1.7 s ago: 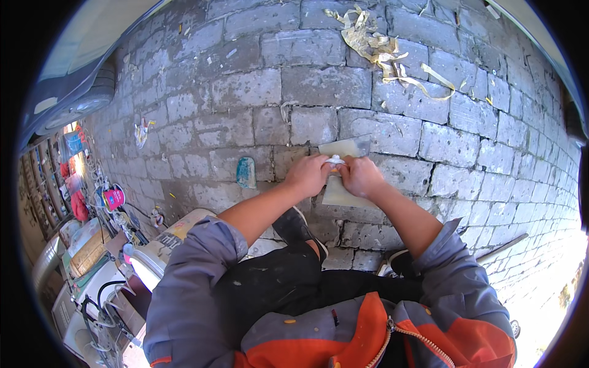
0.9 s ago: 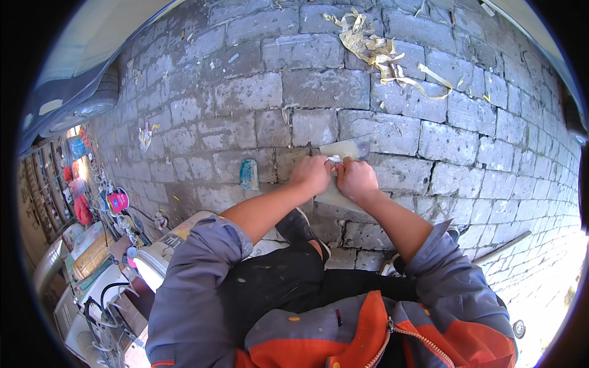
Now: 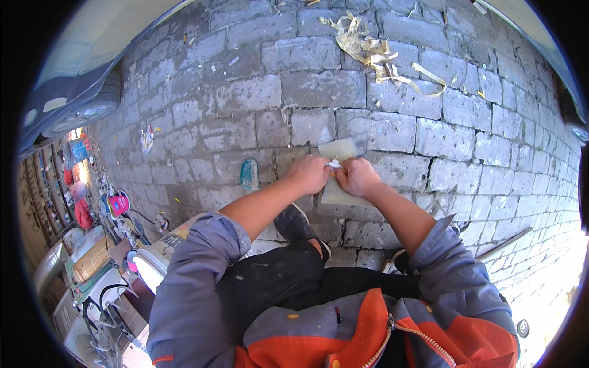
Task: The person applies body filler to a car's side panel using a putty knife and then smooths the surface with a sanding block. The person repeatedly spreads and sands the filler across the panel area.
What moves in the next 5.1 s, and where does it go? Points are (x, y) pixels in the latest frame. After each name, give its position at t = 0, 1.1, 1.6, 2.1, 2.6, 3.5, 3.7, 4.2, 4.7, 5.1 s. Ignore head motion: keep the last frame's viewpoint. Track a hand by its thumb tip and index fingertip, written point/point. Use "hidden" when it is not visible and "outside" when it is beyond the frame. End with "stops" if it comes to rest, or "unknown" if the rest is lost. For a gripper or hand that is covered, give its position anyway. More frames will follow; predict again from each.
small orange and white tube: (333, 166) (332, 166) (334, 162) (326, 167) (318, 169) (262, 116) (270, 112) (300, 130) (292, 129) (292, 129)
metal putty scraper with a dark end: (342, 149) (342, 149) (342, 149) (338, 150) (340, 153) (335, 122) (337, 108) (298, 53) hidden hidden
pale rectangular putty spreader: (344, 194) (351, 189) (350, 188) (363, 177) (368, 172) (379, 154) (377, 144) (405, 93) (569, 101) hidden
left hand: (329, 167)/(326, 169) (337, 166)/(326, 180) (337, 164)/(327, 175) (327, 171)/(322, 164) (320, 176)/(318, 164) (262, 126)/(257, 115) (274, 121)/(269, 110) (294, 67)/(304, 71) unknown
right hand: (338, 170)/(346, 173) (337, 167)/(339, 171) (339, 163)/(342, 167) (349, 160)/(347, 138) (356, 147)/(353, 146) (356, 124)/(355, 124) (354, 113)/(351, 114) (416, 48)/(399, 54) unknown

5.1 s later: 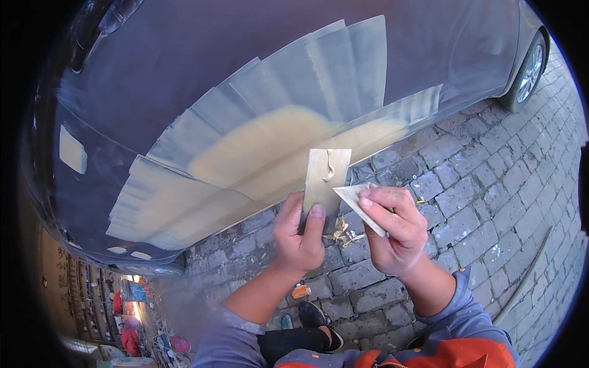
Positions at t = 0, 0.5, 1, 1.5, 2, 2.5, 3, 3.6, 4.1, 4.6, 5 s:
metal putty scraper with a dark end: (326, 187) (321, 174) (307, 224) (295, 253) (298, 252) (311, 262) (309, 261) stops
pale rectangular putty spreader: (360, 206) (343, 198) (401, 61) (385, 46) (385, 63) (386, 116) (379, 86) (363, 57) (374, 113) (392, 104) (396, 69)
left hand: (317, 207)/(320, 192) (303, 199)/(305, 180) (288, 225)/(299, 231) (281, 257)/(291, 258) (283, 256)/(295, 256) (295, 261)/(307, 266) (293, 262)/(305, 264) (293, 258)/(306, 262) stops
right hand: (367, 216)/(359, 197) (353, 199)/(347, 181) (409, 82)/(385, 63) (390, 63)/(365, 48) (393, 82)/(365, 66) (383, 131)/(368, 119) (382, 108)/(359, 90) (370, 76)/(340, 61) (372, 130)/(353, 117) (393, 125)/(373, 107) (400, 86)/(378, 71)

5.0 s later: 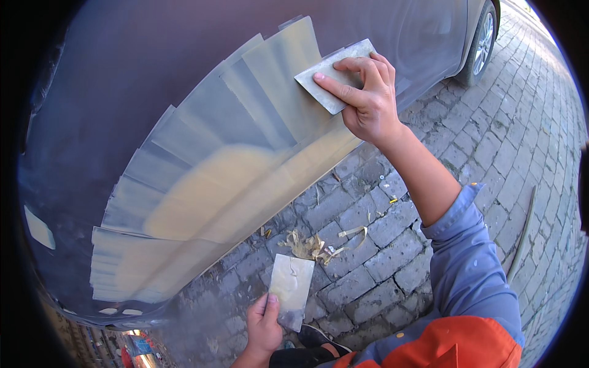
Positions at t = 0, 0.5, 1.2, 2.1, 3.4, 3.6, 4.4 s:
metal putty scraper with a dark end: (290, 291) (286, 289) (246, 263) (263, 276) (283, 280) (286, 280) (288, 280)
pale rectangular putty spreader: (337, 75) (345, 116) (307, 206) (283, 232) (283, 72) (276, 62) (310, 138)
left hand: (272, 295)/(286, 292) (267, 295)/(282, 292) (237, 285)/(244, 270) (238, 294)/(253, 278) (273, 292)/(276, 286) (275, 292)/(278, 285) (277, 291)/(283, 287)
right hand: (344, 94)/(316, 83) (347, 133)/(326, 124) (311, 214)/(299, 203) (299, 238)/(275, 219) (290, 94)/(254, 87) (287, 88)/(248, 80) (312, 160)/(288, 152)

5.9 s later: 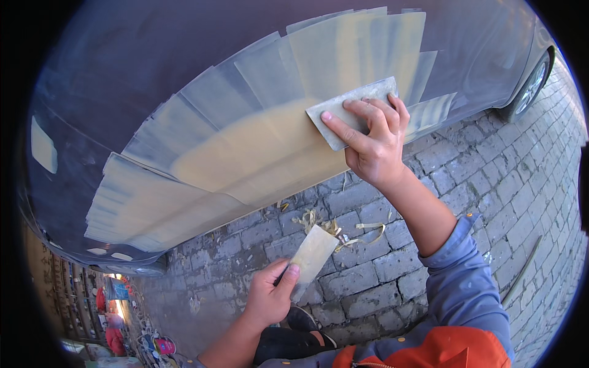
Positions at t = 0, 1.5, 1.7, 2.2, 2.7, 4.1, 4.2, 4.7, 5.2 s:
metal putty scraper with a dark end: (311, 259) (305, 258) (300, 257) (293, 257) (280, 255) (314, 247) (313, 245) (310, 250) (306, 251)
pale rectangular putty spreader: (353, 111) (318, 92) (325, 113) (333, 143) (338, 163) (287, 84) (288, 96) (291, 100) (317, 145)
left hand: (297, 268)/(302, 268) (288, 268)/(298, 265) (280, 267)/(293, 261) (270, 269)/(285, 259) (252, 262)/(273, 251) (301, 252)/(306, 251) (299, 251)/(305, 250) (291, 253)/(302, 252) (286, 253)/(300, 250)
right hand: (352, 136)/(325, 117) (327, 113)/(283, 95) (327, 132)/(292, 117) (330, 161)/(307, 149) (341, 178)/(321, 160) (314, 105)/(255, 86) (313, 113)/(258, 96) (313, 121)/(261, 100) (318, 163)/(288, 152)

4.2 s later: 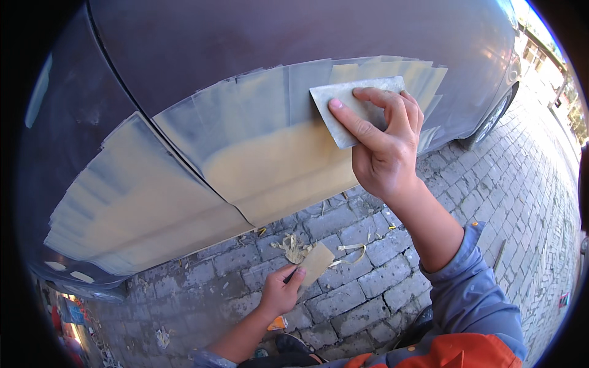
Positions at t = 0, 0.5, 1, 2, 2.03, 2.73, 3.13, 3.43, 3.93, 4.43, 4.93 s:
metal putty scraper with a dark end: (315, 264) (317, 268) (315, 269) (315, 271) (314, 271) (303, 270) (295, 269) (290, 268) (296, 249) (287, 228) hidden
pale rectangular putty spreader: (357, 109) (355, 114) (340, 162) (331, 93) (331, 94) (323, 160) (321, 178) (319, 184) (343, 223) (329, 214) (316, 129)
right hand: (369, 129)/(336, 102) (363, 137)/(331, 107) (335, 180)/(314, 166) (349, 118)/(304, 83) (348, 118)/(303, 83) (320, 177)/(294, 161) (313, 192)/(295, 183) (314, 199)/(295, 188) (354, 239)/(327, 226) (348, 208)/(338, 185) (313, 171)/(277, 137)

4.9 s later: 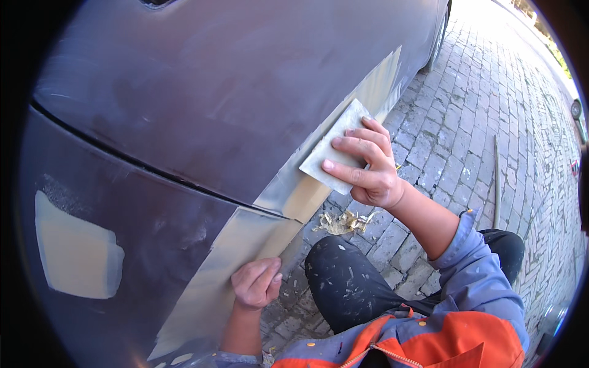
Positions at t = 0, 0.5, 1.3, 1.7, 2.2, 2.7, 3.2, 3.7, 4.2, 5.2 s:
metal putty scraper with a dark end: hidden hidden (286, 255) (282, 257) (325, 263) (332, 245) (329, 287) (323, 285) stops
pale rectangular putty spreader: (341, 146) (332, 137) (330, 170) (330, 180) (355, 210) (361, 232) (330, 188) (314, 175) (313, 176) (319, 195)
left hand: (280, 269)/(278, 260) (275, 267)/(272, 258) (269, 268)/(264, 266) (265, 269)/(260, 268) (303, 268)/(309, 264) (328, 261)/(324, 254) (317, 288)/(319, 285) (311, 286)/(316, 283) (310, 289)/(316, 286) (307, 290)/(313, 287)
right hand: (348, 172)/(323, 166) (341, 162)/(311, 153) (333, 189)/(314, 187) (332, 198)/(317, 195) (358, 216)/(344, 208) (367, 223)/(352, 216) (345, 204)/(320, 197) (328, 194)/(298, 187) (321, 195)/(295, 190) (325, 211)/(307, 210)

